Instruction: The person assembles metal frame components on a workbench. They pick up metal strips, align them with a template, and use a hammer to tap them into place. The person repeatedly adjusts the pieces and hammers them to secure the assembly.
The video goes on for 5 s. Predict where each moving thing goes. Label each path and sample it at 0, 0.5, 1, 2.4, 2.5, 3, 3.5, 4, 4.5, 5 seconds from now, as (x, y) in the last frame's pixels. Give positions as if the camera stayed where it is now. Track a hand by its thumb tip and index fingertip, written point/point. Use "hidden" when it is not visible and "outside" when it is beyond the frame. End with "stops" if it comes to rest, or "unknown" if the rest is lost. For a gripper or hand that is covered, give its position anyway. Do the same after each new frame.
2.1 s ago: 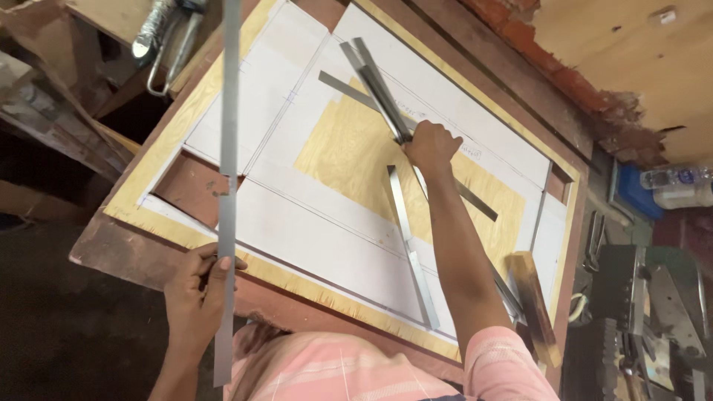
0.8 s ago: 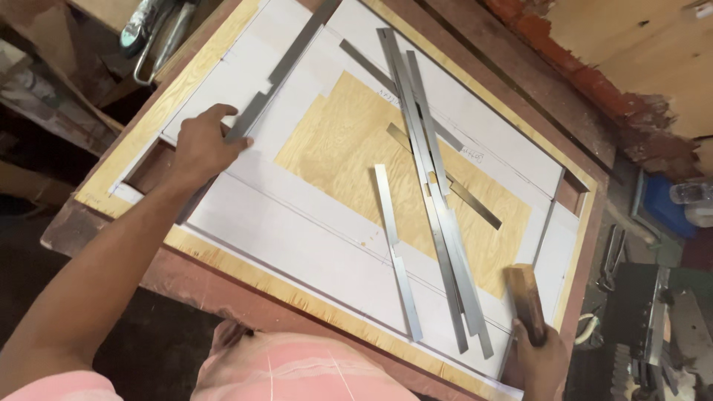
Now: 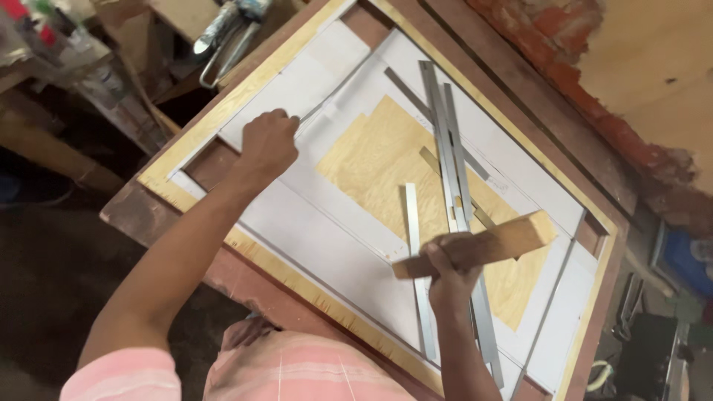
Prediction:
notched steel strip: (312, 111) (310, 109) (327, 125) (311, 124) (307, 125) (321, 118) (312, 127) (307, 141) (321, 116) (325, 120)
wooden block mallet: (474, 247) (424, 209) (390, 120) (369, 123) (365, 127) (415, 147) (355, 161) (345, 163) (393, 137) (361, 130)
left hand: (283, 138)/(290, 132) (288, 137)/(291, 136) (315, 146)/(316, 148) (287, 151)/(289, 152) (288, 146)/(292, 149) (229, 181)/(228, 173) (242, 196)/(251, 190) (265, 180)/(266, 171) (253, 185)/(258, 186) (262, 184)/(264, 182)
right hand: (429, 250)/(448, 242) (385, 225)/(392, 222) (405, 148)/(428, 112) (374, 173)/(389, 131) (372, 168)/(387, 126) (410, 184)/(441, 150) (370, 196)/(382, 160) (361, 202)/(371, 164) (386, 176)/(410, 145) (373, 163)/(382, 126)

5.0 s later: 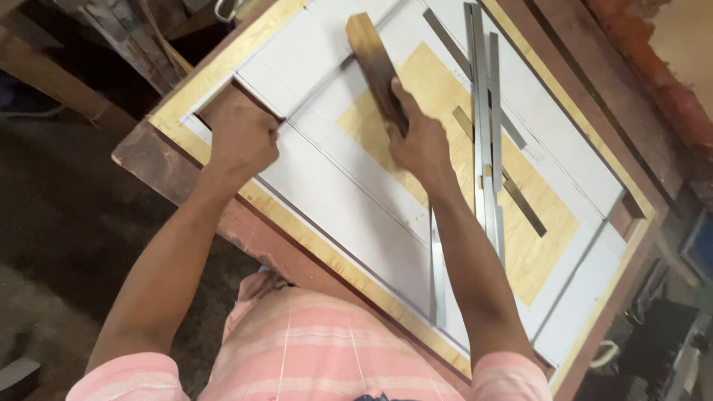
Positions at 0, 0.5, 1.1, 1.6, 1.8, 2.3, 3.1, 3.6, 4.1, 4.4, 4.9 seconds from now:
notched steel strip: (340, 67) (342, 60) (627, 396) stops
wooden block mallet: (379, 78) (382, 66) (390, 140) (409, 164) (409, 164) (409, 164) (409, 164) (409, 164) (409, 164) (409, 164) (398, 116)
short notched steel strip: (437, 262) (437, 262) (437, 262) (437, 262) (437, 262) (437, 262) (437, 262) (437, 262) (478, 285) (466, 273) (437, 239)
long notched steel strip: (498, 187) (498, 187) (498, 187) (498, 187) (498, 187) (498, 187) (498, 187) (486, 203) (498, 208) (495, 208) (516, 171)
long notched steel strip: (489, 195) (489, 195) (489, 195) (489, 195) (489, 195) (489, 195) (489, 195) (478, 206) (484, 206) (478, 200) (496, 163)
long notched steel strip: hidden hidden (483, 208) (483, 208) (483, 208) (483, 208) (483, 208) (477, 214) (483, 213) (477, 207) (496, 171)
left hand: (270, 135)/(273, 133) (270, 129)/(270, 126) (276, 219)/(277, 180) outside (387, 371)/(393, 363) (413, 305)/(406, 284) (410, 258)/(410, 233) (432, 191)/(415, 148) (430, 278)/(425, 238) (434, 260)/(426, 225) (428, 192)/(397, 154)
right hand: (390, 118)/(403, 75) (384, 120)/(397, 74) (394, 196)/(408, 172) (425, 275)/(439, 260) (457, 317)/(472, 305) (524, 400)/(533, 388) (481, 326)/(495, 305) (472, 296)/(493, 272) (476, 307)/(493, 275) (471, 297)/(487, 281) (525, 260)/(535, 245)

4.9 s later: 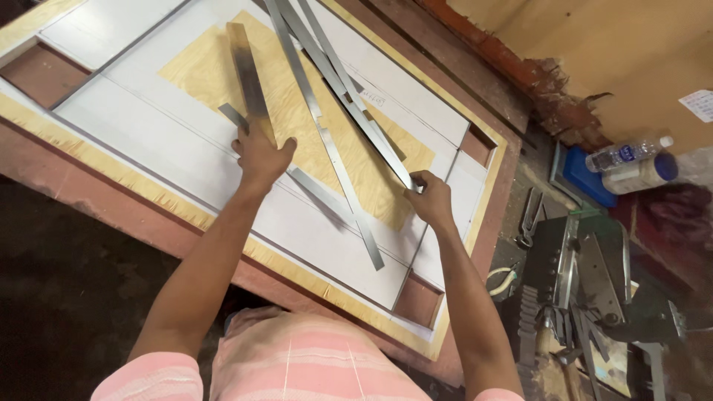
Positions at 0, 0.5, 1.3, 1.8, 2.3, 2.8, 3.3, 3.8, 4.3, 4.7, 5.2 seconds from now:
wooden block mallet: (251, 84) (296, 93) stops
short notched steel strip: (294, 175) (291, 192) (320, 150) (349, 139) stops
long notched steel strip: (319, 123) (320, 126) (354, 128) (391, 97) (327, 189) (378, 260) (408, 298) (535, 384) (530, 348) (531, 343) (524, 344)
long notched steel strip: (352, 113) (367, 116) (367, 116) (367, 116) (367, 116) (367, 116) (367, 116) (367, 116) hidden hidden hidden
wooden-handled hammer: (566, 379) (566, 379) (566, 379) (566, 379) (566, 379) (566, 379) (566, 379) (566, 379) (567, 380) (548, 385) (557, 382)
left hand: (293, 144)/(254, 115) (302, 188)/(279, 146) (343, 201)/(323, 166) (360, 181)/(361, 153) (305, 184)/(308, 169) (362, 288)/(358, 271) (396, 320)/(392, 300) (512, 392)/(511, 370) (515, 359)/(514, 343) (512, 351)/(515, 336) (503, 349)/(508, 333)
right hand: (406, 191)/(412, 176) (364, 237)/(380, 226) (400, 235)/(405, 225) (438, 215)/(450, 217) (441, 257)/(451, 251) (413, 309)/(406, 294) outside outside (570, 398)/(578, 392) (543, 394)/(543, 379) (547, 387)/(556, 360)

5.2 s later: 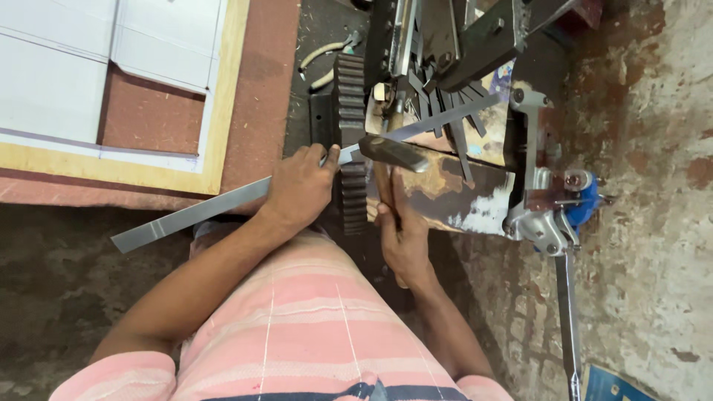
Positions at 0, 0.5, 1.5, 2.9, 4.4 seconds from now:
long notched steel strip: (349, 154) (356, 147) (353, 152) outside outside
wooden-handled hammer: (385, 192) (396, 186) (435, 216) (440, 202) (440, 202)
left hand: (327, 168)/(334, 146) (328, 169)/(334, 146) (335, 163)/(338, 145) outside outside
right hand: (382, 201)/(393, 165) (394, 191)/(408, 155) (420, 231)/(424, 212) outside outside

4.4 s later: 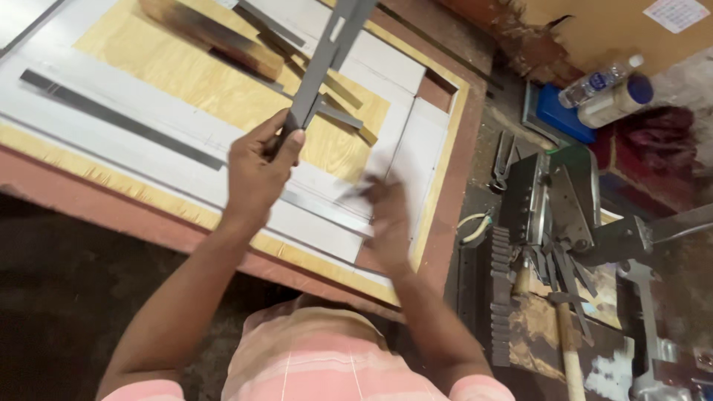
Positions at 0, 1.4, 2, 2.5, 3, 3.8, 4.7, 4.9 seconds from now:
long notched steel strip: (334, 33) (338, 145) (362, 151) (366, 147) (392, 172) (499, 283) (499, 278) (494, 283)
long notched steel strip: (330, 42) (326, 139) (344, 143) (270, 113) (287, 105) hidden hidden hidden
long notched steel strip: (348, 33) (349, 152) (361, 157) (499, 220) stops
wooden-handled hammer: (566, 334) (566, 334) (566, 334) (566, 334) (566, 334) (530, 315) (500, 315) (503, 317)
left hand: (303, 134)/(297, 108) (301, 144)/(305, 125) (319, 144)/(321, 130) (334, 143)/(339, 131) (363, 170)/(372, 149) (454, 282)/(460, 268) (462, 284)/(465, 274) (461, 287)/(465, 274)
right hand: (387, 208)/(382, 149) (412, 163)/(413, 162) (403, 166)/(405, 161) (417, 155)/(415, 154) (429, 188)/(442, 190) (531, 327)/(546, 320) (503, 331)/(513, 309) (501, 323)/(513, 293)

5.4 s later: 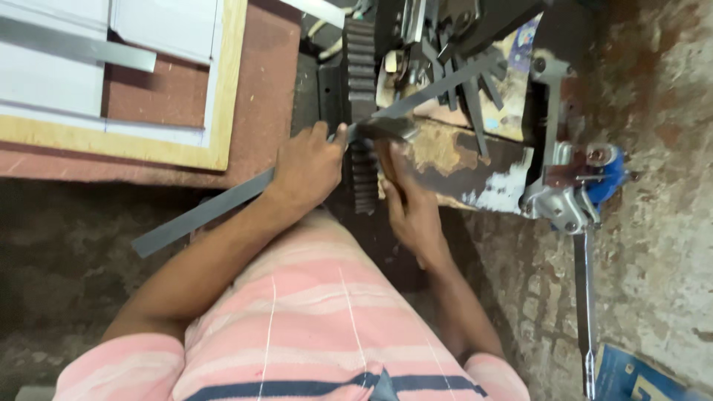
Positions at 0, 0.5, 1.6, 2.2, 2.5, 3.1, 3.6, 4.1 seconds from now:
long notched steel strip: (359, 128) (360, 129) outside stops
long notched steel strip: hidden hidden hidden outside (6, 6) (267, 119) (337, 113) (336, 111)
wooden-handled hammer: (390, 169) (398, 165) (408, 199) (400, 210) (401, 219) (403, 178) (379, 162) (382, 151)
left hand: (331, 150)/(338, 129) (328, 155)/(336, 130) outside outside outside (247, 148)/(247, 125) (309, 130)/(319, 113) (307, 137)/(316, 114)
right hand: (387, 182)/(399, 142) (394, 178)/(408, 140) (378, 213)/(407, 178) (367, 220)/(390, 206) (374, 219)/(398, 203) (383, 192)/(406, 163) (366, 176)/(390, 130) (373, 171)/(390, 126)

